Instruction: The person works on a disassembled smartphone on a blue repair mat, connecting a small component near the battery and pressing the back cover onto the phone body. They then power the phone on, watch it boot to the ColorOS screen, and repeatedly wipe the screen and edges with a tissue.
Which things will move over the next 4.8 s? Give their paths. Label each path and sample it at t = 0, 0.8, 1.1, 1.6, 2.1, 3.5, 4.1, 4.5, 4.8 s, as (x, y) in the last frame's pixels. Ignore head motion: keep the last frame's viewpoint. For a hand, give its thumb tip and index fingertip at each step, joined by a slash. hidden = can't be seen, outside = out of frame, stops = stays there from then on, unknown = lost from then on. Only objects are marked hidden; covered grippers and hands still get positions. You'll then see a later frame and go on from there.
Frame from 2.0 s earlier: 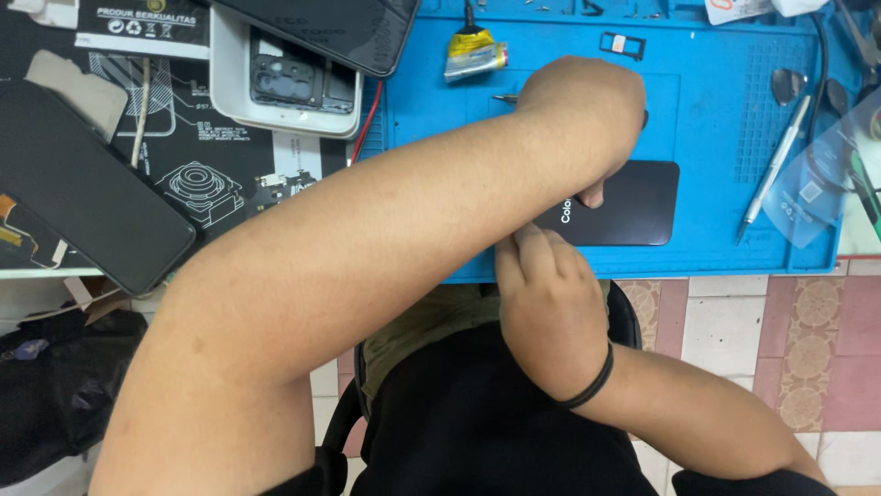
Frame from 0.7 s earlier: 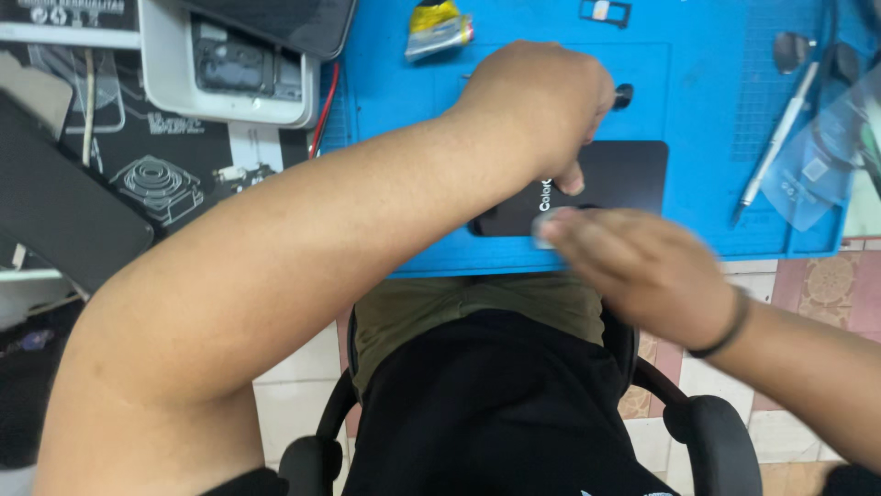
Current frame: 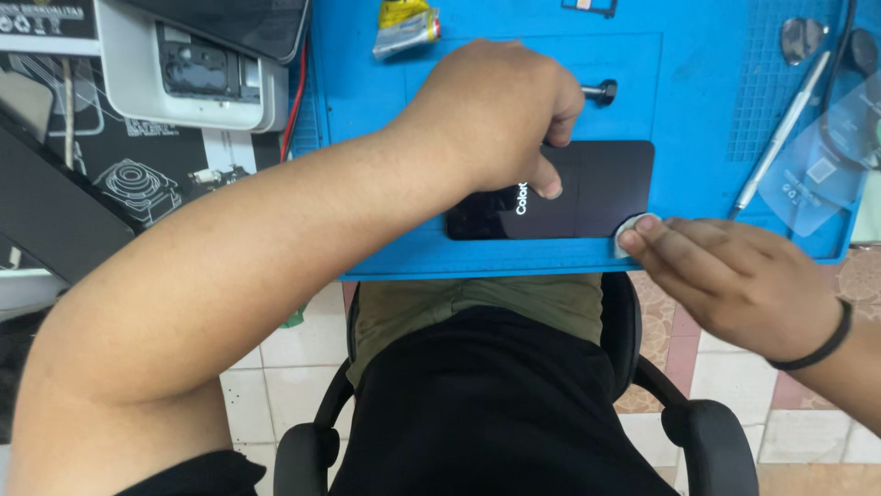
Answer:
white tissue wad: (632, 233) (666, 238) (646, 224) (647, 224) (648, 220) (558, 136) (556, 138) (448, 135) (446, 137)
black smartphone with ColorOS screen: (551, 190) (562, 179) (546, 185) (542, 189) (545, 186) (541, 190) (538, 189) (489, 196) (468, 199)
left hand: (546, 187)/(548, 137) (591, 261)/(604, 185) (563, 319)/(599, 216) (559, 320)/(595, 216) (570, 322)/(598, 213) (568, 335)/(581, 218) (562, 334)/(577, 218) (566, 331)/(580, 225) (506, 317)/(507, 268)
right hand: (655, 260)/(622, 229) (673, 254)/(676, 225) (639, 239)/(652, 199) (640, 238)/(649, 204) (636, 235)/(648, 196) (588, 163)/(553, 138) (586, 163)/(545, 142) (467, 170)/(436, 138) (473, 165)/(438, 130)

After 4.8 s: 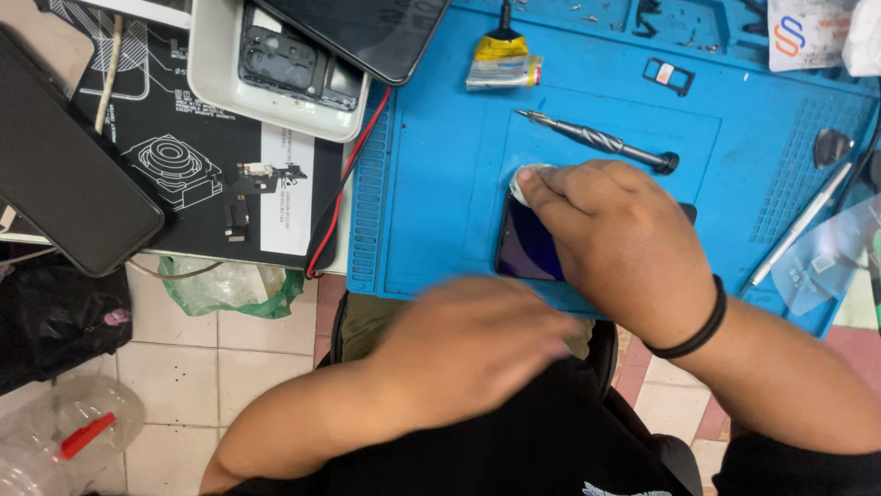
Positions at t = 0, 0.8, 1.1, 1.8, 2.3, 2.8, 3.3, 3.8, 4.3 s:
white tissue wad: (526, 182) (545, 285) (548, 283) (539, 278) (642, 268) (703, 267) (694, 269) (703, 264) (694, 217)
black smartphone with ColorOS screen: (537, 245) (537, 245) (606, 238) (616, 241) (615, 236) (611, 231) (596, 225) (587, 223) (584, 233)
left hand: (555, 364)/(568, 319) (500, 275)/(510, 182) (525, 208)/(541, 166) (516, 303)/(547, 189) (519, 304)/(540, 177) (519, 289)/(554, 191) (612, 364)/(644, 265) (599, 365)/(633, 259) (580, 369)/(618, 270)
right hand: (547, 213)/(522, 174) (561, 321)/(536, 278) (570, 314)/(540, 282) (558, 307)/(534, 281) (646, 301)/(623, 271) (708, 294)/(695, 264) (683, 286)/(698, 258) (688, 271)/(709, 238) (696, 236)/(704, 208)

